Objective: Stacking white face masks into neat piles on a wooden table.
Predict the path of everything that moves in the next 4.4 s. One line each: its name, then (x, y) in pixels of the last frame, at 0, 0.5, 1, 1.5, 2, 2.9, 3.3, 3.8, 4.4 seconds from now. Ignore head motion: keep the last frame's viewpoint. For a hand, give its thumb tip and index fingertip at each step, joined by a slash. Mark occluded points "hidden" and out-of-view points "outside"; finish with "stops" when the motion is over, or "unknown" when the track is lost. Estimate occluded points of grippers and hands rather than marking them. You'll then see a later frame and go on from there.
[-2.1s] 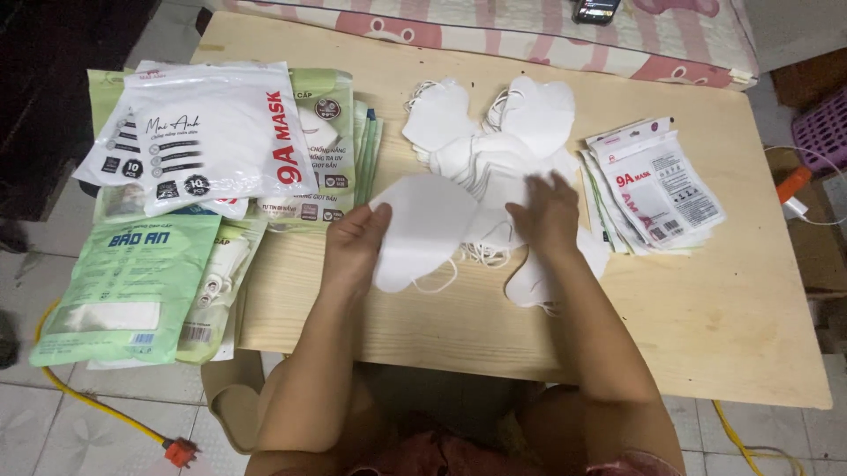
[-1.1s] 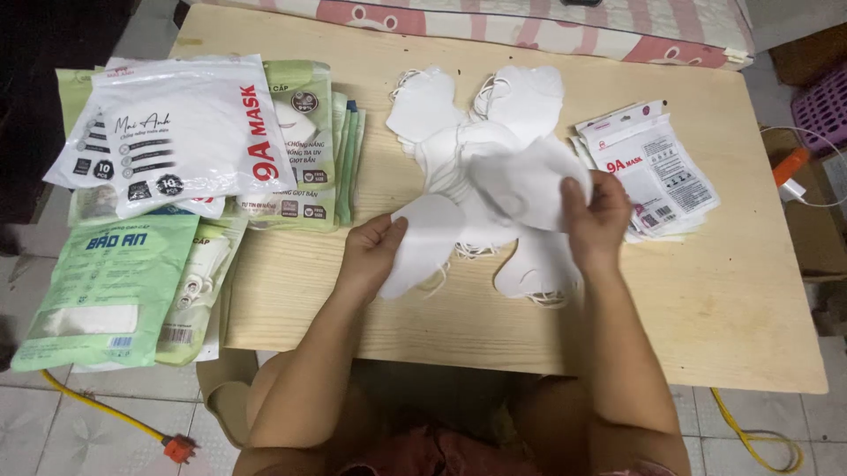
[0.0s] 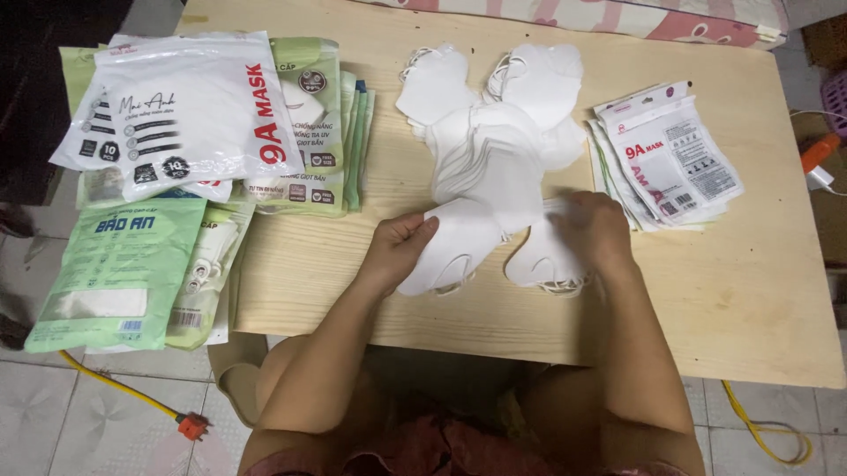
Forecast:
stack of white face masks: (449, 246) (451, 248) (450, 248) (449, 249) (465, 265) (461, 259) (458, 256) (451, 250) (467, 265)
white face mask: (545, 251) (545, 251) (554, 250) (584, 256) (488, 266) hidden hidden hidden hidden
white face mask: hidden hidden hidden hidden (577, 240) (577, 240) (565, 239) (577, 232) (481, 264)
left hand: (434, 220)/(443, 220) (435, 222)/(445, 222) (436, 224)/(445, 225) (435, 225)/(443, 225) (454, 236)/(462, 233) (448, 232)/(453, 232) (446, 230)/(451, 229) (440, 224)/(447, 224) (457, 239)/(464, 235)
right hand: (547, 216)/(562, 194) (564, 233)/(578, 214) (562, 234)/(571, 225) (586, 230)/(603, 194) (483, 250)/(490, 220) (563, 234)/(577, 216) (590, 221)/(604, 213) (599, 220)/(618, 195) (497, 244)/(502, 225)

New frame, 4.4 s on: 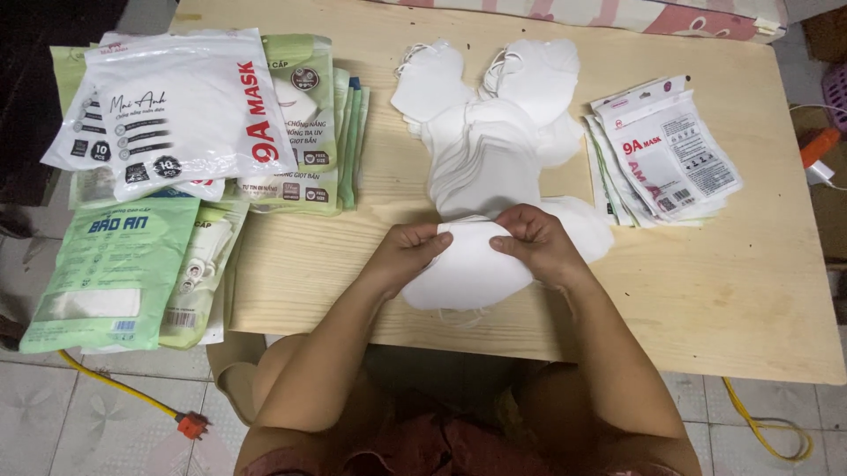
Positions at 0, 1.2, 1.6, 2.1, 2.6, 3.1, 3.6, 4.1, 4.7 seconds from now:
white face mask: (580, 229) (580, 229) (559, 251) (555, 253) (553, 253) (553, 250) (548, 240) (464, 267) (466, 261)
right hand: (493, 243)/(498, 224) (570, 221)/(582, 206) (578, 234)/(580, 217) (570, 238)/(573, 221) (575, 233)/(583, 221) (574, 230)/(580, 221) (593, 209)/(607, 195) (498, 241)/(495, 223) (499, 227)/(502, 224)

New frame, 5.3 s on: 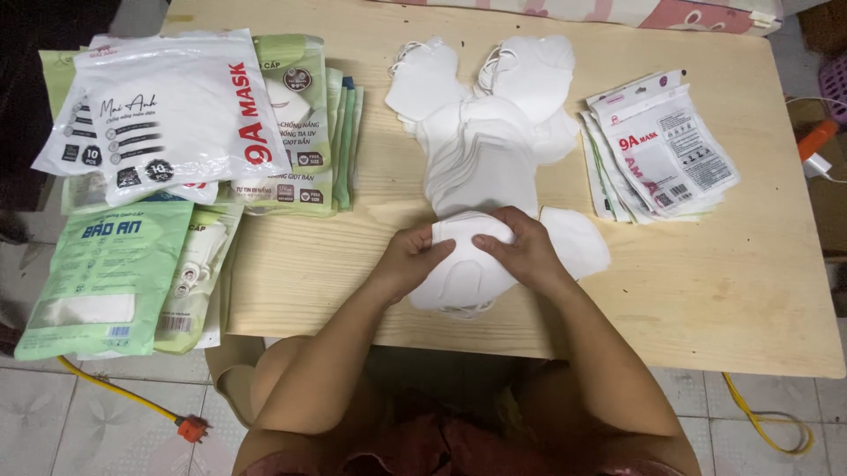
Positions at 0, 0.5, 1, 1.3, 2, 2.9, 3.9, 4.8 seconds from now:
white face mask: (576, 242) (576, 242) (552, 240) (551, 240) (549, 281) hidden hidden hidden
white face mask: hidden hidden hidden hidden hidden (543, 231) (495, 266) hidden
left hand: (456, 241)/(461, 234) (453, 235)/(457, 230) (439, 239)/(458, 232) (443, 243)/(459, 235) (440, 220)/(453, 228) (445, 239)/(449, 247) (445, 235)/(452, 237) (450, 238)/(453, 249)
right hand: (474, 235)/(483, 220) (562, 234)/(586, 206) (581, 215)/(591, 208) (578, 215)/(584, 204) (561, 219)/(562, 210) (553, 226)/(579, 201) (502, 238)/(509, 225) (516, 205)/(540, 185)

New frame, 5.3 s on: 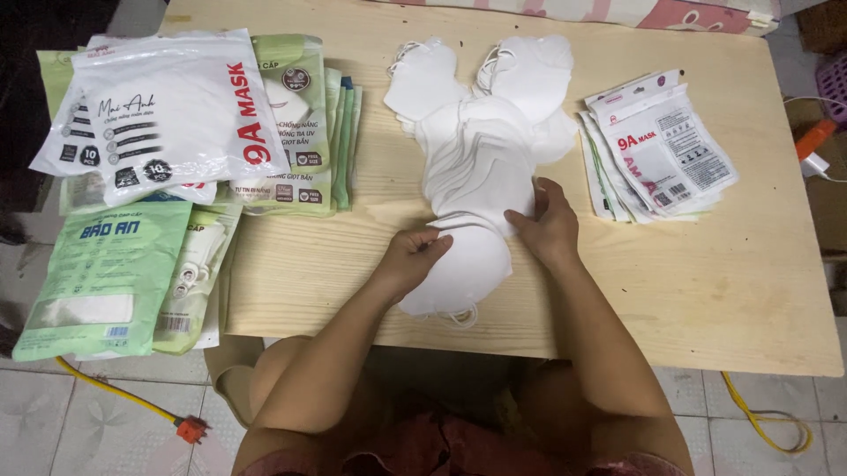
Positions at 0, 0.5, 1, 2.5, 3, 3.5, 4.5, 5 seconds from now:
white face mask: (496, 188) (507, 193) (493, 251) hidden hidden hidden hidden hidden
white face mask: hidden hidden (501, 171) (548, 172) (466, 239) hidden hidden hidden
left hand: (448, 238)/(454, 247) (445, 237)/(449, 248) (438, 230)/(445, 238) (443, 231)/(447, 238) (433, 216)/(441, 223) (438, 221)/(445, 224) (442, 229)/(450, 230) (444, 230)/(450, 231)
right hand: (506, 217)/(538, 184) (547, 190)/(558, 186) (523, 215)/(527, 207) (599, 175)/(602, 176) (514, 217)/(519, 216) (522, 206)/(527, 205) (508, 206)/(527, 186) (510, 204)/(519, 190)

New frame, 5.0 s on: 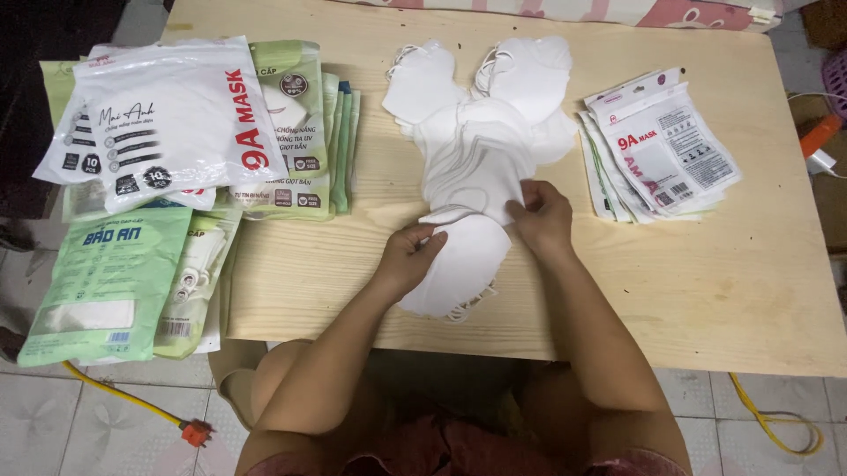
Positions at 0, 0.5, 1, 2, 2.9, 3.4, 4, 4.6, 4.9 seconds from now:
stack of white face masks: (457, 262) (457, 263) (455, 253) (410, 209) (439, 236) (450, 244) (447, 245) (442, 243) (440, 242)
white face mask: (492, 185) (524, 193) (460, 243) hidden hidden hidden hidden hidden hidden
white face mask: hidden hidden hidden (498, 184) (541, 165) (453, 241) hidden hidden hidden
left hand: (444, 232)/(450, 233) (438, 224)/(443, 217) (428, 218)/(438, 217) (350, 186)/(361, 179) (411, 210)/(420, 200) (424, 217)/(433, 207) (422, 216)/(431, 208) (417, 214)/(424, 206) (415, 214)/(422, 207)
right hand: (510, 205)/(520, 190) (553, 202)/(575, 160) (492, 241)/(484, 211) (463, 258)/(475, 230) (588, 174)/(592, 171) (490, 221)/(494, 222) (517, 213)/(548, 180) (512, 217)/(540, 188) (515, 216)/(530, 201)

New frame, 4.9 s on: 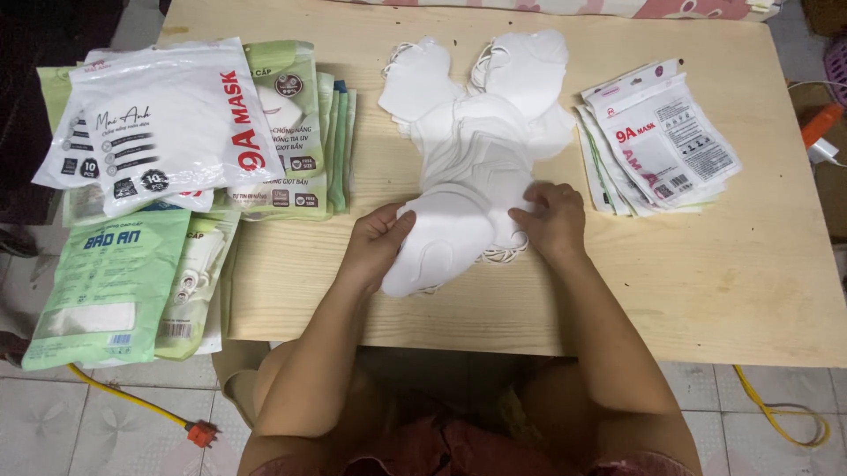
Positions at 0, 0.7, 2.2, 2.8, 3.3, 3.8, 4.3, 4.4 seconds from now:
stack of white face masks: (438, 241) (440, 243) (447, 256) (450, 253) (451, 251) stops
white face mask: (504, 198) (506, 199) (446, 257) hidden hidden hidden hidden hidden
white face mask: hidden hidden (509, 189) (511, 196) (529, 184) (465, 252) hidden hidden
left hand: (412, 213)/(419, 205) (416, 215)/(424, 208) (438, 228)/(443, 220) (426, 229)/(439, 217) (431, 236)/(443, 226) (445, 233)/(447, 229) (441, 227)/(443, 227) (441, 227)/(443, 227)
right hand: (513, 213)/(528, 198) (511, 216)/(533, 188) (475, 223)/(478, 216) (518, 214)/(543, 186) (585, 175)/(592, 174) (493, 219)/(498, 209) (517, 215)/(540, 182) (516, 215)/(543, 183)

